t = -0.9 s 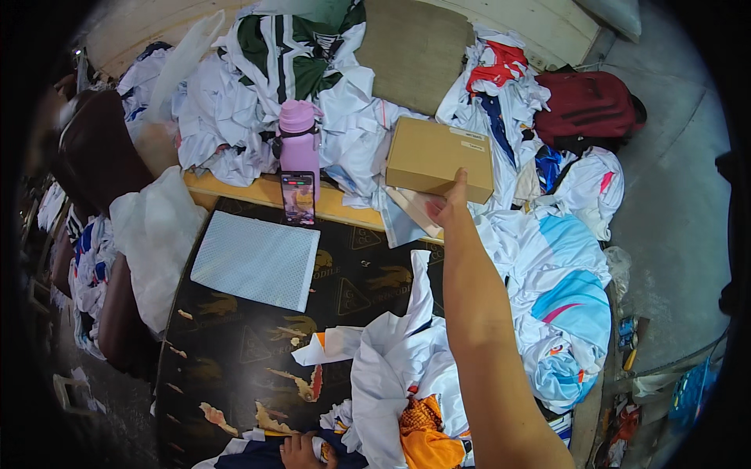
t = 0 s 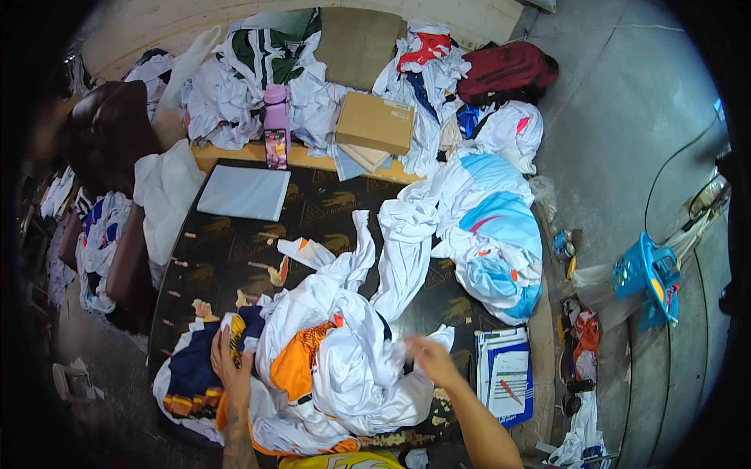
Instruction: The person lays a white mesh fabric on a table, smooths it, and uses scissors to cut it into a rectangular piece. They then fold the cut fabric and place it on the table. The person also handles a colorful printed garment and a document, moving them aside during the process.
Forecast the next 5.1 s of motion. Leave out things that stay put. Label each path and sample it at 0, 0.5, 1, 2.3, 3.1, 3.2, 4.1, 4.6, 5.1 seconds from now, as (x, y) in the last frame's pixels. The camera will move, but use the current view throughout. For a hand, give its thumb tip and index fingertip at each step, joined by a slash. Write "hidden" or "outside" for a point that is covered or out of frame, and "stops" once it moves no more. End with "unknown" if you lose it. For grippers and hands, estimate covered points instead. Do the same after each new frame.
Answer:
long plain white fabric: (402, 264) (396, 285) (349, 328) (403, 294) (405, 355) (401, 360) (450, 160) stops
white and orange fabric: (311, 361) (318, 356) (247, 373) (162, 411) stops
navy and white fabric with orange stripes: (199, 363) (188, 371) (168, 335) (249, 350) (196, 336) (200, 331) (206, 329) (266, 318) (326, 356)
white fabric with pale blue-gray print: hidden (248, 394) (184, 374) (174, 360) (187, 347) (185, 346) (193, 357) (215, 383) (108, 366)
left hand: (252, 352)/(226, 329) (308, 417)/(261, 386) (173, 387)/(168, 379) (224, 371)/(201, 340) (187, 371)/(175, 350) (187, 373)/(175, 351) (215, 378)/(203, 359) (214, 396)/(190, 362) (87, 351)/(87, 347)
right hand: (403, 350)/(399, 342) (385, 330)/(393, 310) (332, 389)/(338, 386) (506, 229)/(511, 213) (432, 380)/(450, 334) (388, 428)/(412, 371) (349, 339)/(349, 317) (419, 346)/(427, 313) (519, 327)/(523, 304)

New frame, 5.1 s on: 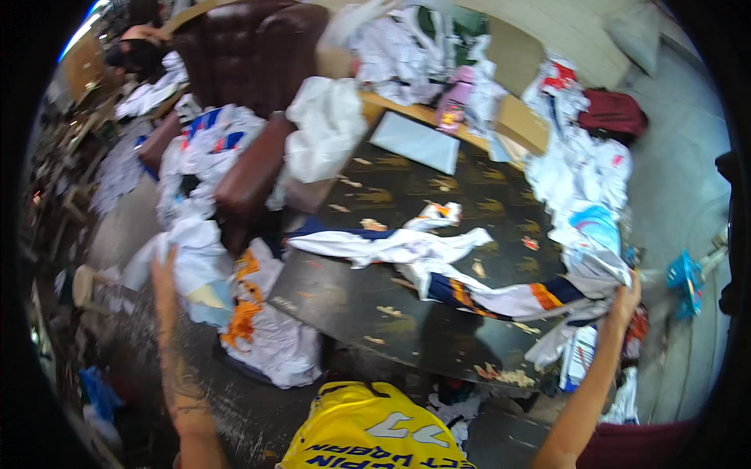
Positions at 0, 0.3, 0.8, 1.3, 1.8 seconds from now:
navy and white fabric with orange stripes: (475, 293) (459, 285) (489, 280) stops
white fabric with pale blue-gray print: (197, 272) (235, 279) (358, 290) (374, 280) (453, 339)
left hand: (176, 248)/(171, 245) (196, 264)/(211, 256) (327, 255)/(324, 239) (340, 300)/(319, 275) (446, 351)/(446, 348)
right hand: (618, 283)/(622, 269) (558, 292)/(574, 259) (425, 286)/(422, 263) (445, 337)/(472, 301) (475, 346)/(472, 314)

